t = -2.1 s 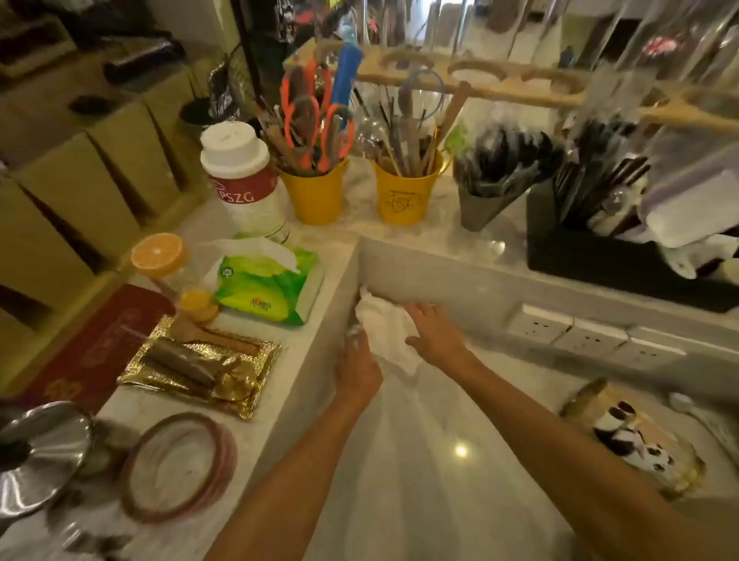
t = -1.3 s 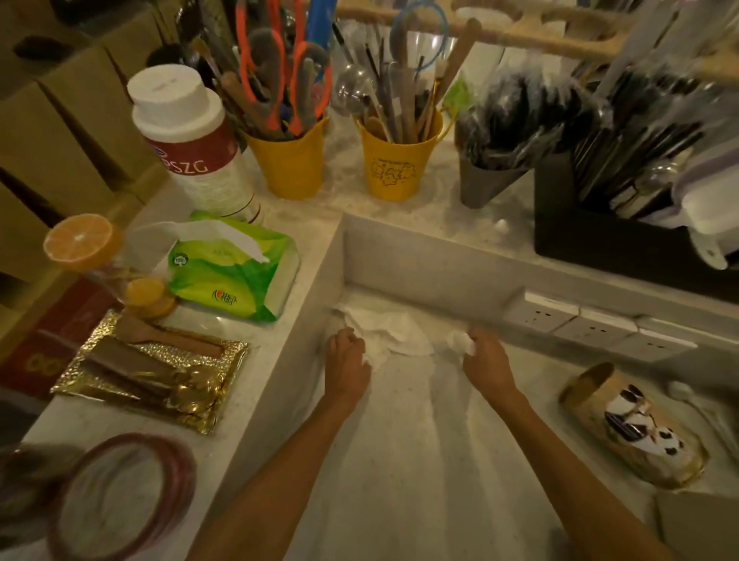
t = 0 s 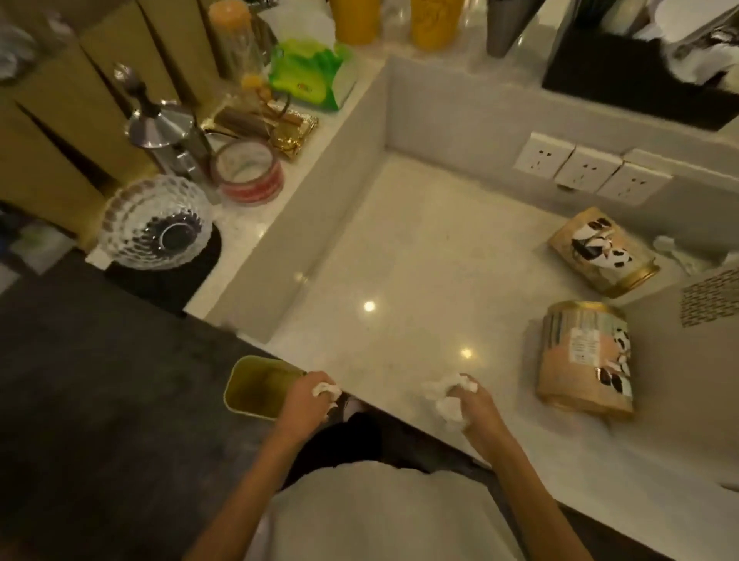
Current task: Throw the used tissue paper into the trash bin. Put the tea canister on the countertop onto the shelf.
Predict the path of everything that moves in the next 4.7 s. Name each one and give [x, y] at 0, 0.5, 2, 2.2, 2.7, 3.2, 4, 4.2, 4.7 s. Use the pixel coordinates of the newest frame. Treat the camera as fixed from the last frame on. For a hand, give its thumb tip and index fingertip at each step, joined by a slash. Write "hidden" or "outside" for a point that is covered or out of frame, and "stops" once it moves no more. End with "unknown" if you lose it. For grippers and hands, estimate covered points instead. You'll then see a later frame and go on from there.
crumpled white tissue: [327, 393] [260, 504] hidden [266, 400] stops
crumpled white tissue: [451, 399] [377, 443] [283, 395] stops
gold panda tea canister: [585, 359] [585, 359] [585, 359] [585, 359] [585, 359] [585, 359] [559, 354] [521, 364] [345, 524]
left hand: [331, 392]/[337, 394] [236, 536]/[244, 516] [237, 417]/[232, 394] [197, 433]/[193, 409] [292, 480]/[291, 447] [439, 483]/[432, 440] [592, 378]/[545, 355] [560, 403]/[506, 362] outside
right hand: [436, 394]/[440, 390] [360, 472]/[362, 438] [253, 412]/[257, 388] [219, 411]/[227, 404] [346, 486]/[351, 465] outside/[586, 551] [584, 367]/[620, 353] [577, 373]/[606, 360] [343, 473]/[326, 485]

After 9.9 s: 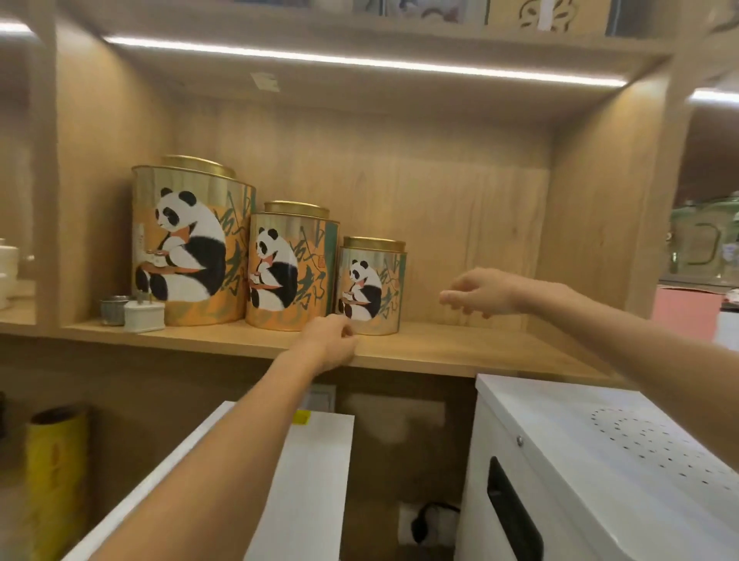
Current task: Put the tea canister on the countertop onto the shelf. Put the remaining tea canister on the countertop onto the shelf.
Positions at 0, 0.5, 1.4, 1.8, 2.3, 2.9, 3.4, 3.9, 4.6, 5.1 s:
left hand: [351, 338]/[355, 338] [372, 474]/[371, 438] unknown
right hand: [438, 293]/[440, 299] outside/[605, 497] unknown

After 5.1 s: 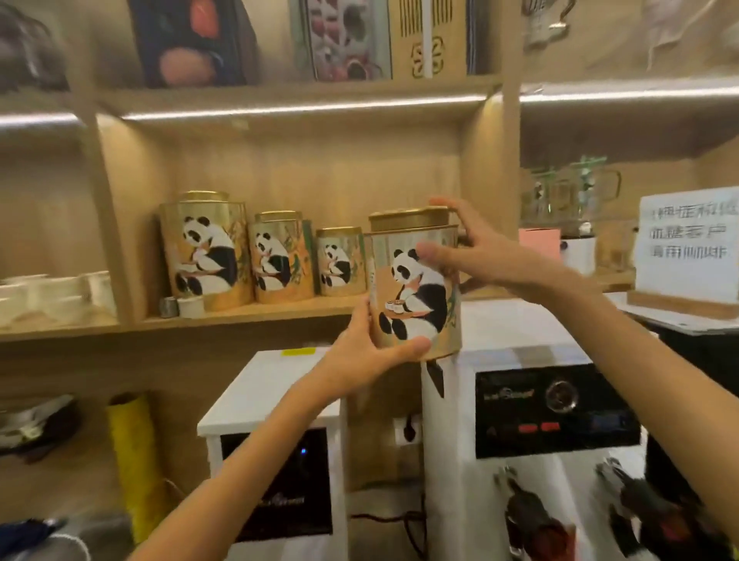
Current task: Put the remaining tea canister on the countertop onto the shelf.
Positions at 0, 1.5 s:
gold panda tea canister: [413, 285] [389, 256]
left hand: [430, 343]/[392, 287] [389, 278]/[379, 279]
right hand: [416, 249]/[424, 199] [387, 241]/[398, 216]

